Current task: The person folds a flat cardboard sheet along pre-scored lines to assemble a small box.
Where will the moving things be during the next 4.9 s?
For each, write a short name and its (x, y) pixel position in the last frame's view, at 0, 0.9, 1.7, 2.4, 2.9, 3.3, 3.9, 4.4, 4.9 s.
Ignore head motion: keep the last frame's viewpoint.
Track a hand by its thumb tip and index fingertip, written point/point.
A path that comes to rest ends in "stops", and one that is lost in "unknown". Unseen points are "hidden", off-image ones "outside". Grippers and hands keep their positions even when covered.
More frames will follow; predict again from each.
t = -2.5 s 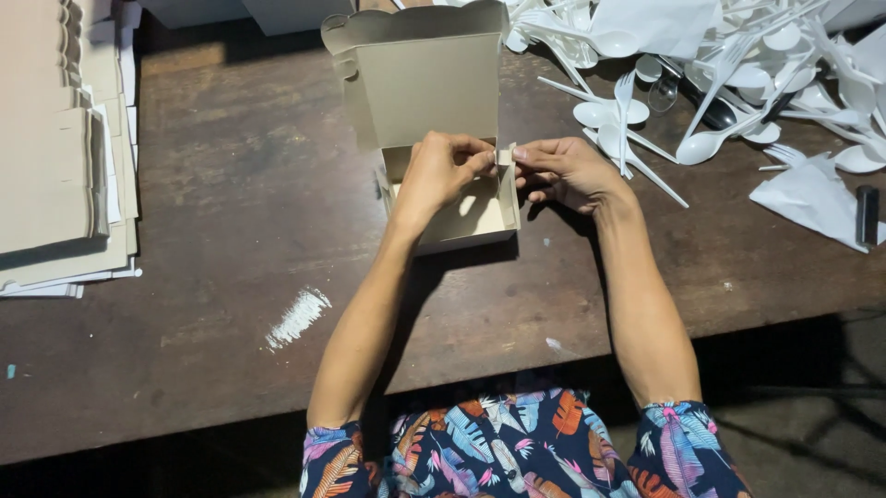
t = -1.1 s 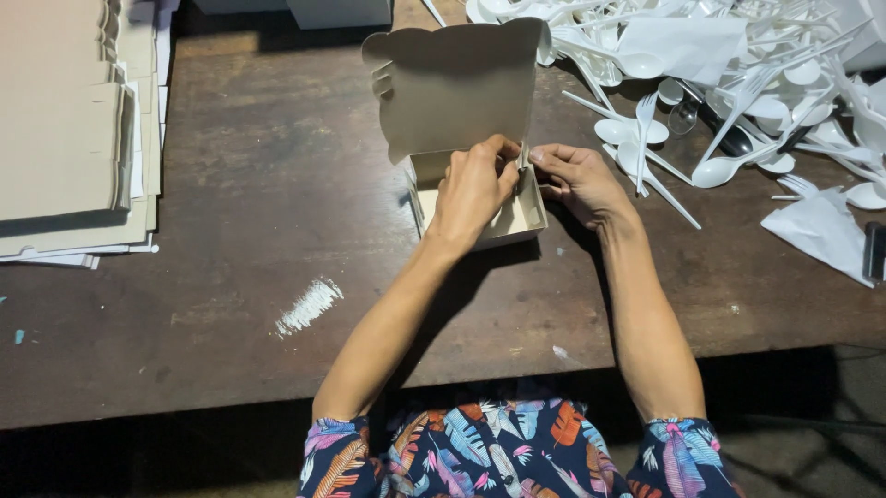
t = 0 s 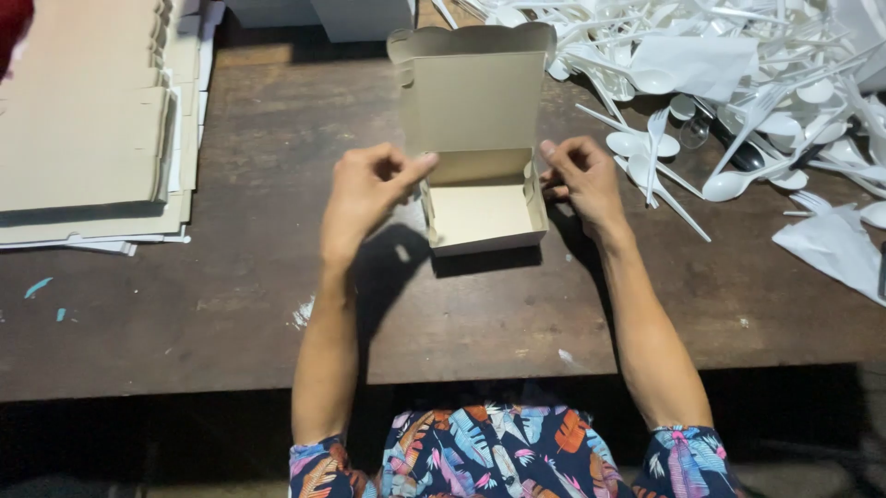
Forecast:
small white cardboard box with hinged lid: (475, 155) (480, 164) (485, 171) (488, 167) (478, 174) (481, 168) (464, 181) (460, 177) (461, 175)
left hand: (435, 164)/(417, 177) (419, 183)/(424, 184) (427, 177)/(432, 185) (421, 175)/(431, 183) (433, 189)/(426, 149) (435, 187)/(432, 147) (451, 165)/(371, 131) (566, 122)/(544, 118) (521, 147)/(522, 133)
right hand: (544, 145)/(552, 156) (439, 174)/(441, 169) (435, 173)/(448, 173) (442, 174)/(447, 176) (441, 182)/(440, 180) (444, 195)/(448, 202) (549, 151)/(597, 141) (543, 137)/(555, 129) (544, 133)/(540, 126)

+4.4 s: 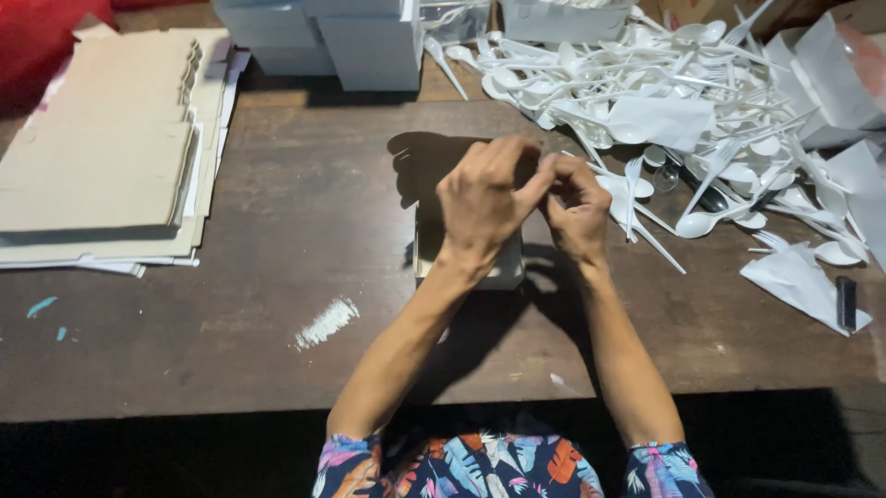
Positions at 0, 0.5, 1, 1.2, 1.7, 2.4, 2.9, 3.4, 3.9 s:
small white cardboard box with hinged lid: (460, 210) (461, 208) (458, 210) (458, 212) (459, 212) (458, 186) (480, 212) (472, 215) (469, 218)
left hand: (553, 165)/(534, 162) (514, 186)/(514, 174) (512, 187)/(518, 178) (516, 188)/(518, 178) (518, 184)/(513, 177) (515, 201)/(518, 185) (438, 160)/(417, 142) (443, 163)/(441, 138) (449, 172)/(448, 151)
right hand: (533, 179)/(543, 172) (533, 175)/(530, 169) (530, 178)/(529, 174) (527, 182)/(529, 175) (528, 182)/(536, 174) (532, 188)/(546, 176) (573, 161)/(582, 153) (463, 194)/(475, 197) (460, 155)/(462, 165)

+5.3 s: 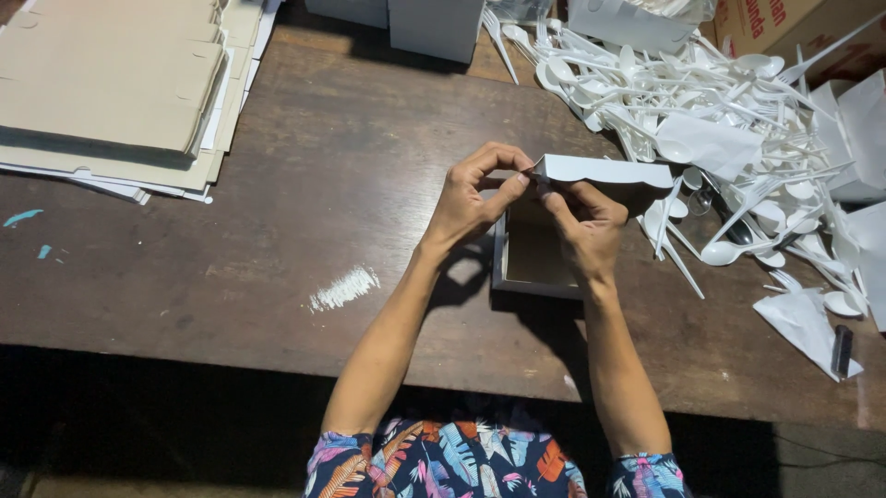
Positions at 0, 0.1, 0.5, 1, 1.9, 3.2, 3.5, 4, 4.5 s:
small white cardboard box with hinged lid: (561, 224) (561, 225) (563, 226) (565, 224) (575, 213) (573, 218) (571, 218) (564, 240) (548, 242)
left hand: (530, 177)/(531, 172) (530, 179)/(531, 174) (539, 182)/(535, 172) (538, 179)/(532, 172) (541, 193)/(543, 173) (545, 196)/(546, 184) (532, 193)/(535, 161) (514, 213)/(544, 182) (491, 257)/(512, 249)
right hand: (539, 187)/(540, 181) (541, 191)/(543, 183) (539, 186)/(540, 187) (539, 185)/(544, 178) (551, 180)/(550, 176) (550, 186)/(561, 190) (546, 228)/(547, 209) (636, 241)/(643, 212) (601, 282)/(602, 260)

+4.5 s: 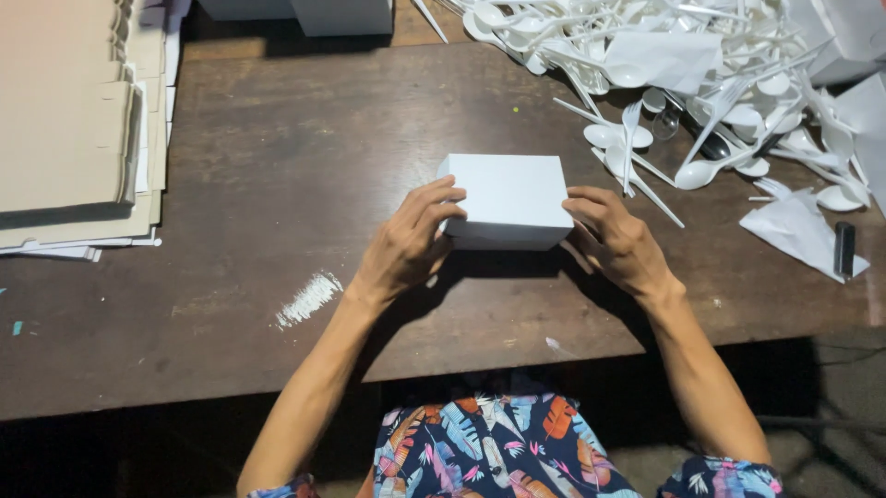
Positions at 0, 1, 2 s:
small white cardboard box with hinged lid: (505, 199) (513, 200) (445, 155)
left hand: (449, 227)/(464, 215) (488, 207)/(452, 166) (418, 215)/(376, 141)
right hand: (572, 227)/(565, 205) (555, 191)/(572, 150) (484, 218)/(501, 130)

